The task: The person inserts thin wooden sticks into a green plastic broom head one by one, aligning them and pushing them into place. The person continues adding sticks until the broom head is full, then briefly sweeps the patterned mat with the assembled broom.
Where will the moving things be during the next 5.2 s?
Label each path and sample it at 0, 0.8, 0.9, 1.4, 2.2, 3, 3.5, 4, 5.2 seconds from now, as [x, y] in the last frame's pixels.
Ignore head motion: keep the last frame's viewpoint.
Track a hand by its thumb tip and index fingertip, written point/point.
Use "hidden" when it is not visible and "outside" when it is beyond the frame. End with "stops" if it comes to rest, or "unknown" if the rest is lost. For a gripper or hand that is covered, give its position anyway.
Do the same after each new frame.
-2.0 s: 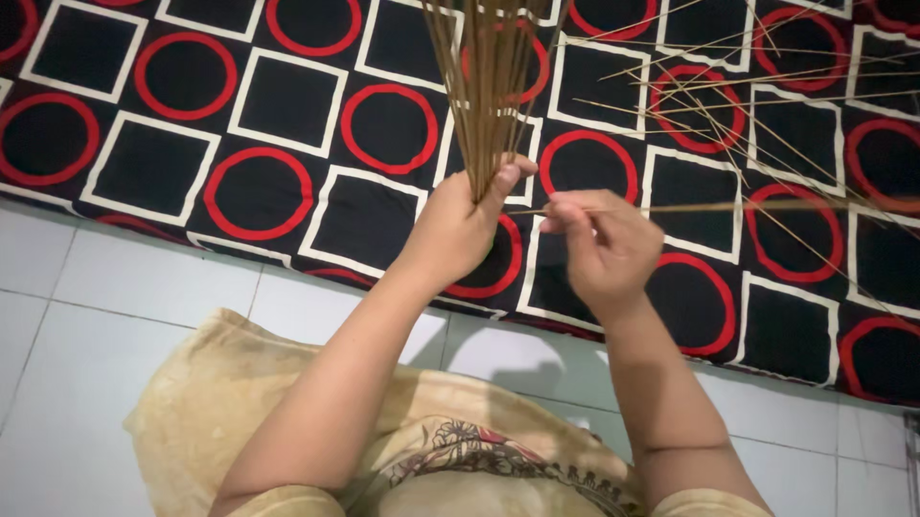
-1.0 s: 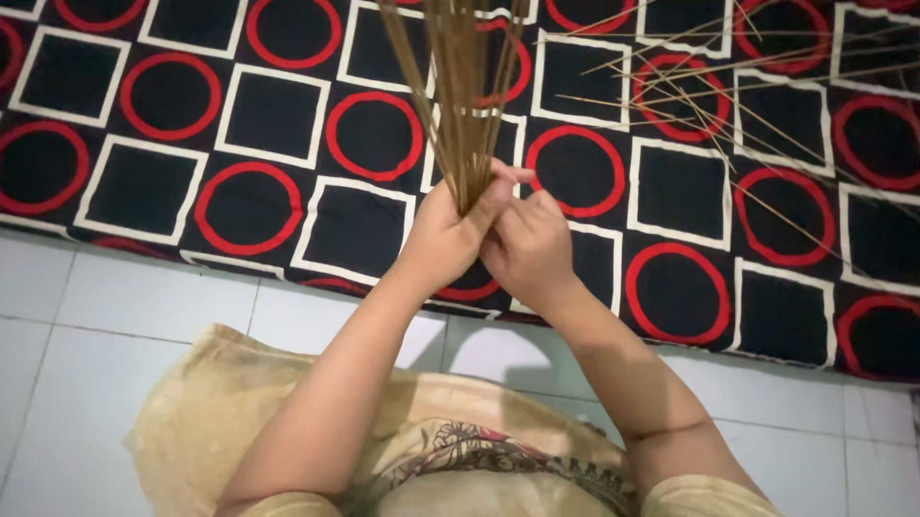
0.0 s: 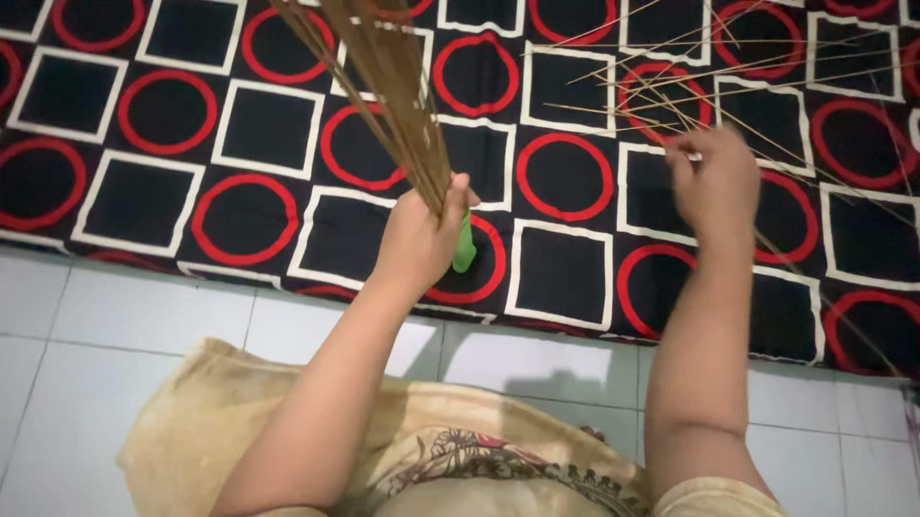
stick broom with green plastic head: [402, 115] [427, 106] [442, 100] [590, 101] [394, 105] [436, 106] [425, 103] [392, 109] [422, 145]
thin wooden stick: [819, 299] hidden hidden hidden [616, 145] [509, 67] hidden hidden hidden
pair of thin wooden sticks: hidden hidden hidden hidden hidden hidden [834, 180] [834, 180] [633, 166]
left hand: [464, 179]/[467, 205] [471, 190]/[479, 192] [481, 188]/[481, 175] [532, 188]/[518, 202] [428, 125]/[473, 135] [464, 143]/[507, 139] [472, 164]/[506, 159] [490, 187]/[480, 143] [497, 219]/[469, 226]
right hand: [674, 157]/[678, 151] [565, 145]/[561, 156] [559, 137]/[555, 150] [551, 102]/[552, 127] [507, 179]/[484, 191] [476, 200]/[468, 187] [481, 210]/[472, 204] [684, 142]/[719, 117] [620, 136]/[589, 150]

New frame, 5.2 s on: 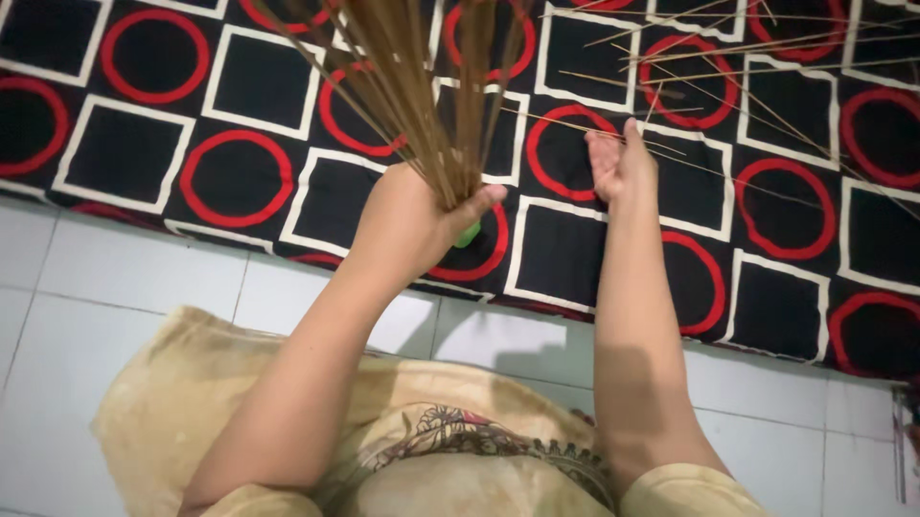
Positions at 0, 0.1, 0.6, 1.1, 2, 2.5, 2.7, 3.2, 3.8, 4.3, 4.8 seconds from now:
stick broom with green plastic head: [425, 108] [459, 113] [425, 87] [436, 85] [435, 74] [446, 66] [475, 74] [406, 63] [410, 38] [375, 31] [427, 32]
pair of thin wooden sticks: [647, 146] [649, 142] [685, 82] [621, 59] [681, 121] [511, 28] hidden hidden hidden hidden hidden
thin wooden stick: hidden hidden [795, 119] [795, 119] [795, 119] [795, 119] [795, 119] [795, 119] [842, 169] outside [787, 28]
left hand: [500, 193]/[470, 198] [501, 208]/[475, 207] [481, 198]/[474, 167] [464, 172]/[480, 155] [464, 161]/[476, 148] [473, 159]/[481, 144] [486, 168]/[496, 148] [483, 157]/[486, 135] [489, 151]/[507, 142] [457, 132]/[464, 138] [460, 140]/[466, 148]
right hand: [635, 113]/[601, 127] [635, 103]/[610, 112] [637, 90]/[633, 95] [557, 143]/[554, 145] [511, 160]/[511, 163] [497, 159]/[495, 155] [501, 164]/[521, 126] [484, 180]/[483, 173] [814, 132]/[792, 129] outside [696, 75]/[705, 75]

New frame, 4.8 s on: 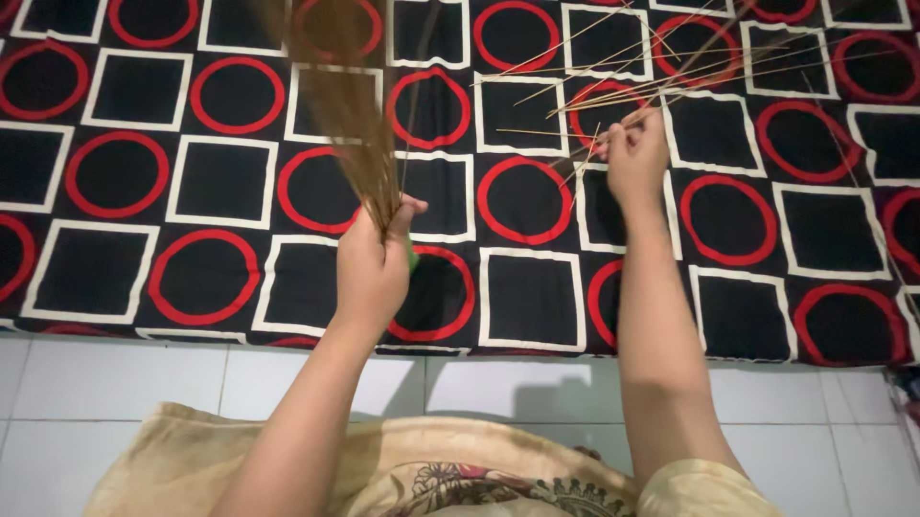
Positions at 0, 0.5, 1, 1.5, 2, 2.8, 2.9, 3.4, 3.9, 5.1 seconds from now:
stick broom with green plastic head: [359, 122] [394, 120] [394, 126] [398, 123] [407, 125] [402, 127] [388, 135] [404, 133] [410, 129] [412, 127]
thin wooden stick: [676, 75] [583, 88] [530, 186] [396, 138] hidden hidden hidden hidden hidden hidden
bunch of short wooden sticks: [582, 158] [582, 158] [582, 158] [582, 158] [582, 158] [590, 159] [608, 156] [579, 157] [556, 136] [523, 181]
left hand: [406, 212]/[415, 216] [404, 206]/[409, 173] [406, 203]/[422, 174] [404, 208]/[422, 178] [418, 207]/[434, 179] [418, 217]/[428, 195] [412, 212]/[420, 186] [423, 219]/[433, 196] [426, 230]/[436, 208] [407, 205]/[429, 181]
right hand: [617, 116]/[624, 116] [523, 161]/[525, 161] [448, 205]/[453, 206] [414, 230]/[410, 218] [430, 233]/[429, 228] [592, 181]/[595, 189] [597, 177]/[591, 182] [578, 142]/[578, 148] [564, 115]/[563, 122] [482, 192]/[465, 202]

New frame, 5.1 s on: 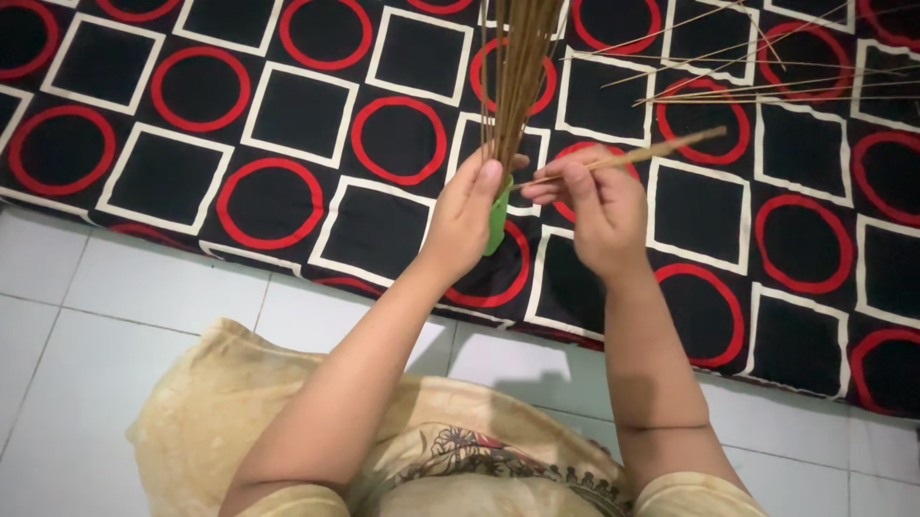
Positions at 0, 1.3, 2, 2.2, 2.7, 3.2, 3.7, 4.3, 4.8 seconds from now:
stick broom with green plastic head: [513, 86] [566, 94] [562, 103] [562, 101] [580, 98] [554, 99] [555, 102] [541, 104] [417, 67]
bunch of short wooden sticks: [625, 158] [559, 164] [565, 169] [566, 168] [574, 173] [547, 186] hidden hidden hidden
left hand: [492, 165]/[514, 146] [521, 192]/[537, 142] [523, 197]/[538, 148] [522, 197]/[538, 147] [529, 201]/[544, 148] [517, 197]/[533, 153] [519, 199]/[536, 158] [524, 219]/[530, 170] [506, 222]/[508, 213]
right hand: [572, 164]/[550, 172] [535, 184]/[533, 181] [540, 186]/[538, 186] [542, 187]/[540, 185] [546, 185]/[551, 181] [537, 191]/[533, 190] [529, 202]/[533, 194] [664, 123]/[645, 121] [696, 93]/[693, 103]

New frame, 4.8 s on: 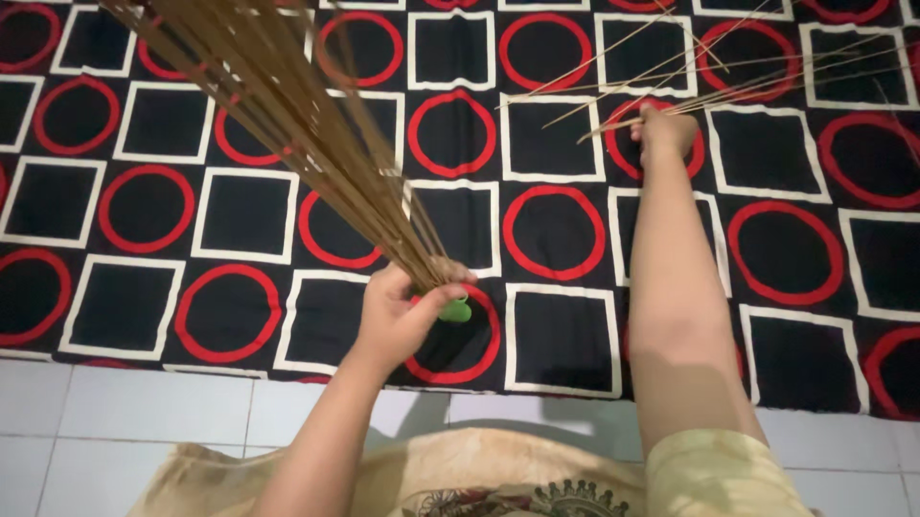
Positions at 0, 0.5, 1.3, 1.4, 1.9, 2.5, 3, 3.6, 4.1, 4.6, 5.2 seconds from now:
stick broom with green plastic head: [331, 158] [429, 181] [417, 191] [418, 189] [420, 189] [412, 192] [426, 189] [433, 189] [408, 178] [404, 190] [411, 197]
bunch of long wooden sticks: [733, 93] [718, 138] [590, 447] [596, 413] [609, 363] [470, 258] [625, 431] [469, 285] [447, 262] [628, 459] [477, 258]
left hand: [457, 290]/[457, 281] [448, 269]/[467, 247] [442, 254]/[464, 229] [443, 255]/[466, 232] [444, 255]/[467, 217] [435, 249]/[451, 204] [444, 252]/[437, 257] [446, 254]/[443, 252] [430, 247]/[461, 228] [438, 256]/[460, 210] [437, 252]/[449, 251]
right hand: [645, 100]/[645, 111] [674, 140]/[661, 149] [527, 283]/[519, 279] [495, 279]/[492, 279] [503, 261]/[498, 262] [452, 258]/[458, 256] [468, 285]/[478, 280] [450, 281]/[453, 271] [456, 289]/[447, 277] [527, 270]/[520, 271] [463, 283]/[465, 277]

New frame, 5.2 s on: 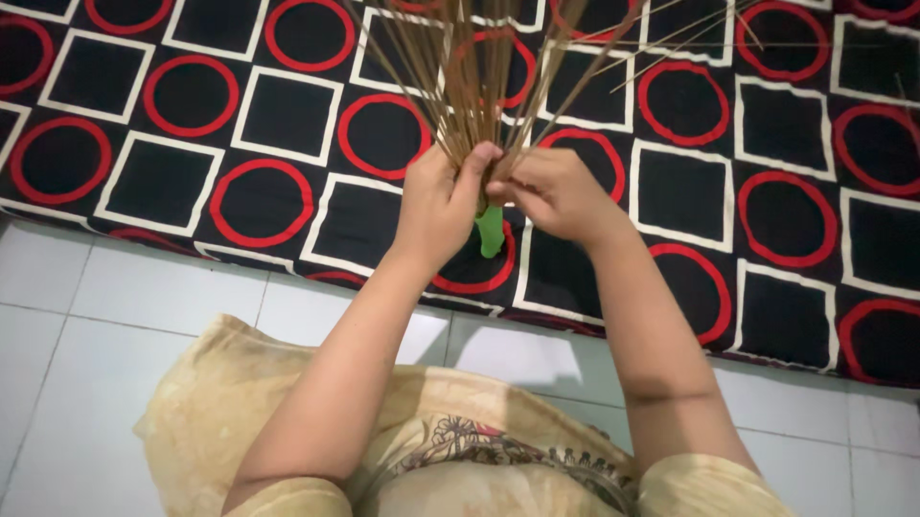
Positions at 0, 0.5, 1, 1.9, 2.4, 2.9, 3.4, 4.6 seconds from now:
stick broom with green plastic head: [469, 89] [481, 75] [496, 74] [529, 75] [518, 72] [504, 52] [481, 67] [340, 55]
bunch of long wooden sticks: [572, 65] [533, 43] [577, 58] [601, 66] hidden hidden hidden hidden
thin wooden stick: hidden hidden hidden outside outside outside outside [684, 167]
left hand: [485, 145]/[492, 151] [496, 146]/[512, 137] [510, 139]/[535, 123] [530, 154]/[557, 141] [521, 154]/[541, 126] [523, 203]/[521, 171] [510, 191]/[518, 179] [426, 184]/[432, 167]
right hand: [498, 189]/[500, 185] [505, 173]/[502, 146] [513, 192]/[510, 176] [530, 183]/[535, 168] [520, 195]/[516, 184] [908, 161]/[898, 164] [910, 204]/[899, 197] [742, 262]/[733, 263]

